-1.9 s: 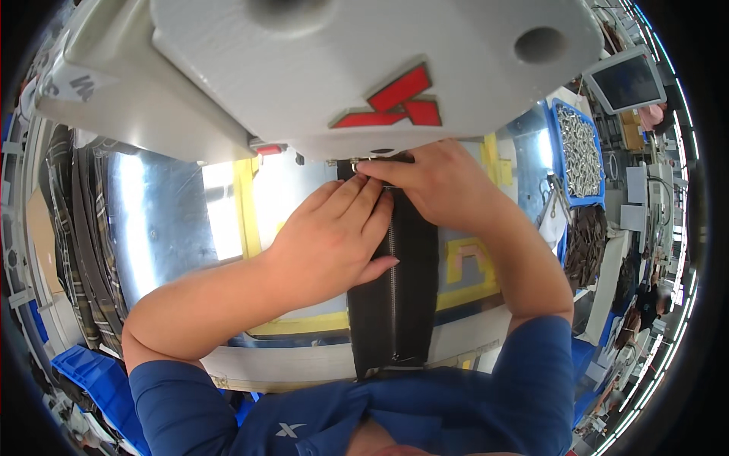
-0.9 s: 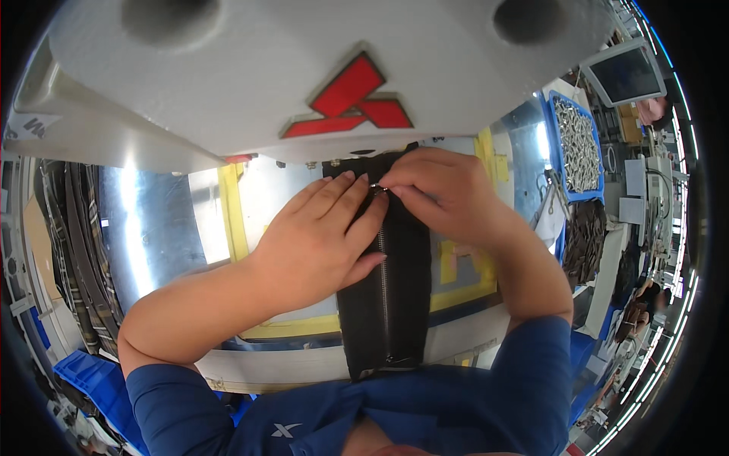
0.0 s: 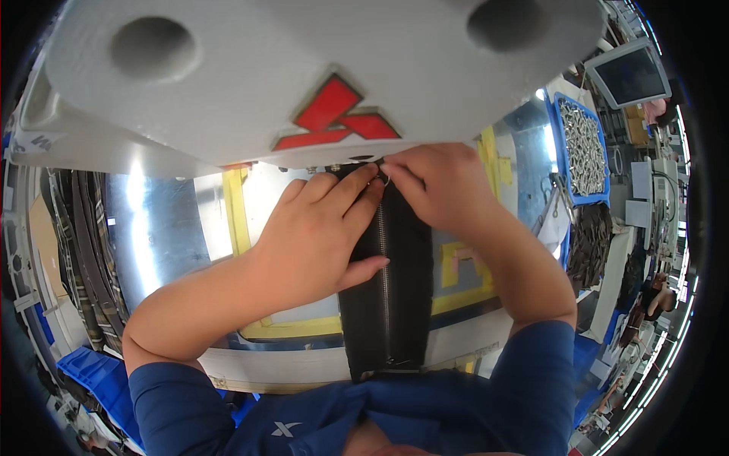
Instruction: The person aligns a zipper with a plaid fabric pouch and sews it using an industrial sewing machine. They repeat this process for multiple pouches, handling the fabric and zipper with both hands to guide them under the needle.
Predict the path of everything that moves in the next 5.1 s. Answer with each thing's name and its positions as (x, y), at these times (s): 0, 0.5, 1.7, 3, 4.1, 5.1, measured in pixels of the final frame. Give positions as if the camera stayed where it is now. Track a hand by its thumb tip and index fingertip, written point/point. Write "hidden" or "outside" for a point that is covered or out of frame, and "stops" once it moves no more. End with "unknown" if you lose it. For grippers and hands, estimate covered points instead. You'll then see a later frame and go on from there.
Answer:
black zippered strap with plaid backing: (387, 276) (386, 271) (359, 264) (362, 280) (362, 292) (361, 286)
left hand: (371, 262)/(375, 187) (368, 257)/(376, 183) (352, 227)/(338, 173) (359, 241)/(341, 168) (367, 275)/(336, 165) (364, 265)/(338, 165)
right hand: (392, 175)/(392, 165) (401, 193)/(390, 170) (365, 180)/(367, 170) (361, 220)/(363, 164) (349, 245)/(363, 160) (348, 241)/(360, 157)

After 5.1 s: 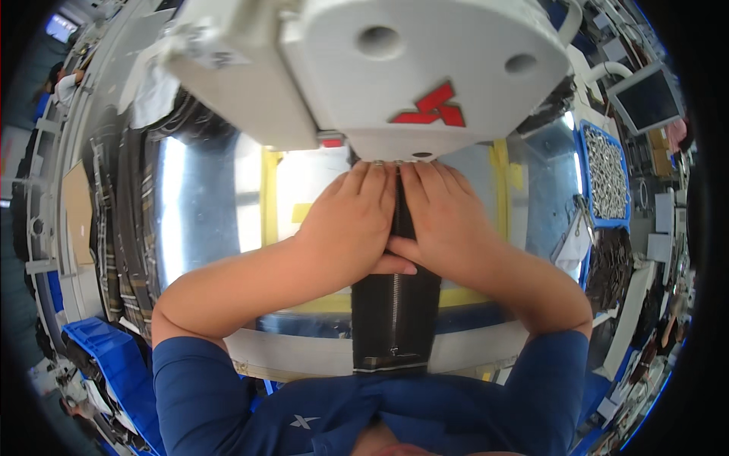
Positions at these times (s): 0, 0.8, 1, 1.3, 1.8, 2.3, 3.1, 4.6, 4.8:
black zippered strap with plaid backing: (395, 285) (393, 261) (396, 326) (396, 326) (396, 326) (396, 326) (396, 326) (394, 287) (395, 287)
small dark pouch with pale lining: hidden (180, 108) (367, 259) (403, 255) (383, 256) (385, 258) (392, 263) (378, 202) (383, 205)
left hand: (402, 263)/(388, 169) (153, 123)/(150, 102) (307, 222)/(333, 204) (368, 211)/(374, 192) (368, 221)/(373, 203) (374, 223)/(376, 211) (375, 223)/(374, 215) (350, 155)/(348, 133) (358, 155)/(348, 131)
right hand: (389, 240)/(408, 164) (383, 241)/(403, 160) (374, 309)/(373, 191) (412, 235)/(407, 193) (409, 221)/(409, 210) (411, 221)/(409, 210) (405, 218)/(406, 215) (407, 150)/(416, 152) (406, 146)/(411, 145)

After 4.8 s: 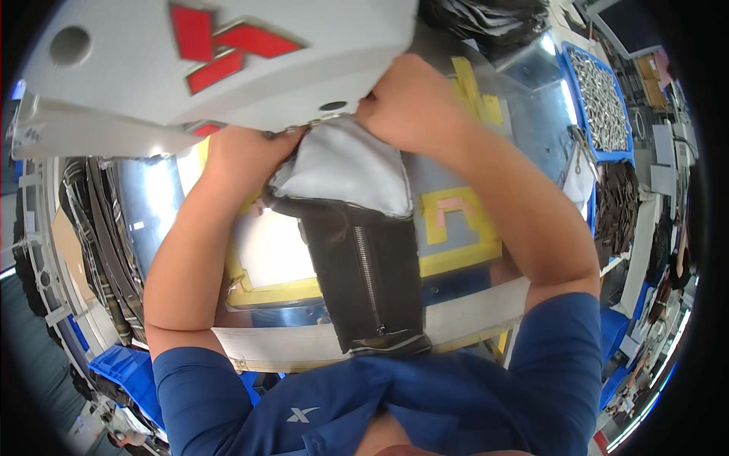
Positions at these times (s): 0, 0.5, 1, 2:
small dark pouch with pale lining: (342, 171) (353, 169) (358, 171) (351, 174)
left hand: (301, 123)/(289, 101) (306, 122)/(295, 101) (298, 133)/(291, 111) (287, 142)/(280, 124)
right hand: (352, 101)/(360, 99) (359, 100)/(372, 98) (363, 101)/(378, 99) (363, 103)/(377, 104)

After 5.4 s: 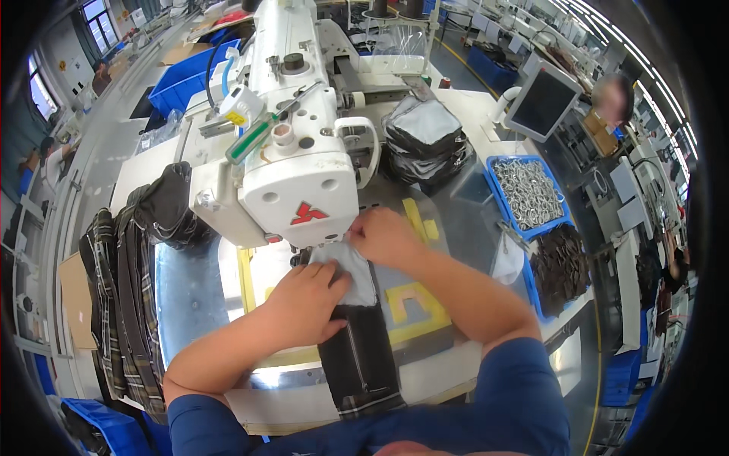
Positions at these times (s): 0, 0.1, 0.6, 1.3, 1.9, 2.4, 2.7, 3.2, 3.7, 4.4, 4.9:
black zippered strap with plaid backing: (355, 336) (360, 341) (368, 344) (392, 423) (310, 302) (345, 322) (344, 334) (354, 344) (369, 315) stops
small dark pouch with pale lining: (346, 275) (350, 274) (277, 287) (262, 397) (363, 430) (362, 422) (361, 421) (364, 410) (367, 407) (371, 406) (377, 404)
metal D-ring with dark tab: hidden hidden (330, 301) (342, 356) (357, 414) (354, 392) (353, 393) (357, 386) (358, 383) hidden hidden
left hand: (339, 324)/(345, 278) (346, 321)/(353, 279) (230, 277)/(219, 275) (368, 403)/(375, 381) (284, 311)/(287, 266) (334, 286)/(336, 262) (339, 296)/(341, 268) (359, 326)/(357, 297) (358, 346)/(367, 329) (337, 360)/(365, 356) (343, 363)/(355, 370)
right hand: (354, 237)/(360, 236) (355, 236)/(363, 235) (387, 330)/(394, 301) (488, 367)/(414, 367) (368, 408)/(347, 384) (370, 360)/(357, 332) (352, 282)/(341, 263) (379, 327)/(357, 285) (367, 335)/(358, 296) (366, 344)/(351, 297) (355, 344)/(346, 306)

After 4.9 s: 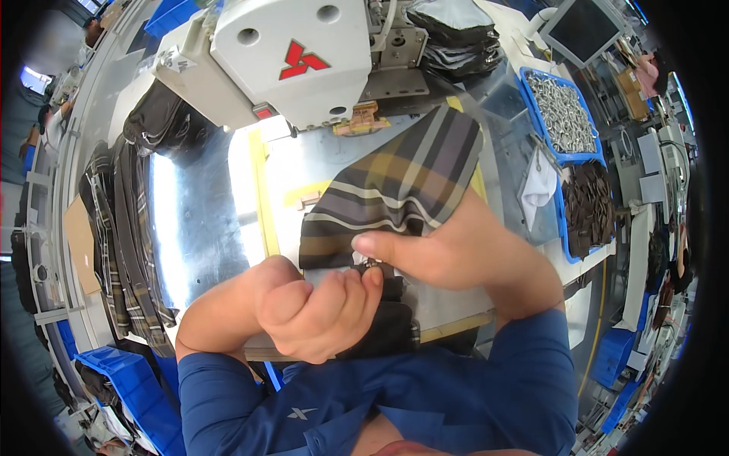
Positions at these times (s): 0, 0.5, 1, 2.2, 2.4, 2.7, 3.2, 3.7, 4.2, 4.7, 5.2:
black zippered strap with plaid backing: (382, 217) (359, 207) (345, 236) (362, 257) (360, 246) (362, 248) (348, 252) (347, 272) (349, 279) (369, 231) (380, 225)
small dark pouch with pale lining: (385, 331) (373, 331) (385, 331) (352, 343) (350, 342) (357, 348) (354, 337) (355, 334) (357, 338) (376, 347) (391, 335)
metal D-ring with dark tab: hidden (359, 298) hidden hidden hidden hidden (350, 303) (347, 301) (348, 304) (372, 314) (387, 307)
left hand: (347, 273)/(361, 283) (340, 249)/(340, 265) (349, 282)/(350, 297) (330, 306)/(338, 279) (335, 293)/(343, 278) (337, 285)/(345, 290) (326, 289)/(355, 185) (366, 239)/(364, 224) (368, 232)/(366, 218) (369, 145)/(368, 137) (366, 210)/(338, 154)
right hand: (362, 246)/(352, 194) (403, 245)/(380, 124) (399, 253)/(384, 243) (392, 298)/(382, 289) (389, 299)/(384, 291) (390, 305)/(386, 291) (384, 210)/(381, 191) (383, 245)/(375, 218) (383, 239)/(385, 222) (379, 146)/(376, 149) (379, 146)/(403, 149)

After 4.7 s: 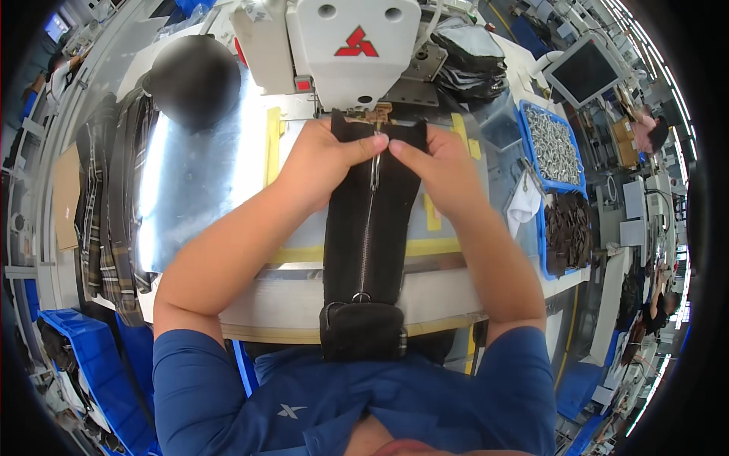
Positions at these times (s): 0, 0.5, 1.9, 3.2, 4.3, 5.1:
small dark pouch with pale lining: (362, 332) (373, 327) (383, 296) (385, 309) (375, 311) (370, 298)
metal D-ring with dark tab: (361, 298) (372, 298) (382, 280) (382, 289) (377, 291) (374, 282)
left hand: (385, 137)/(383, 131) (365, 201)/(347, 146) (374, 215)/(373, 147) (360, 217)/(367, 144) (374, 218)/(380, 169) (376, 218)/(383, 177)
right hand: (392, 141)/(387, 144) (385, 146)/(406, 153) (378, 202)/(380, 155) (406, 181)/(415, 152) (545, 182)/(546, 173) (387, 162)/(381, 147)

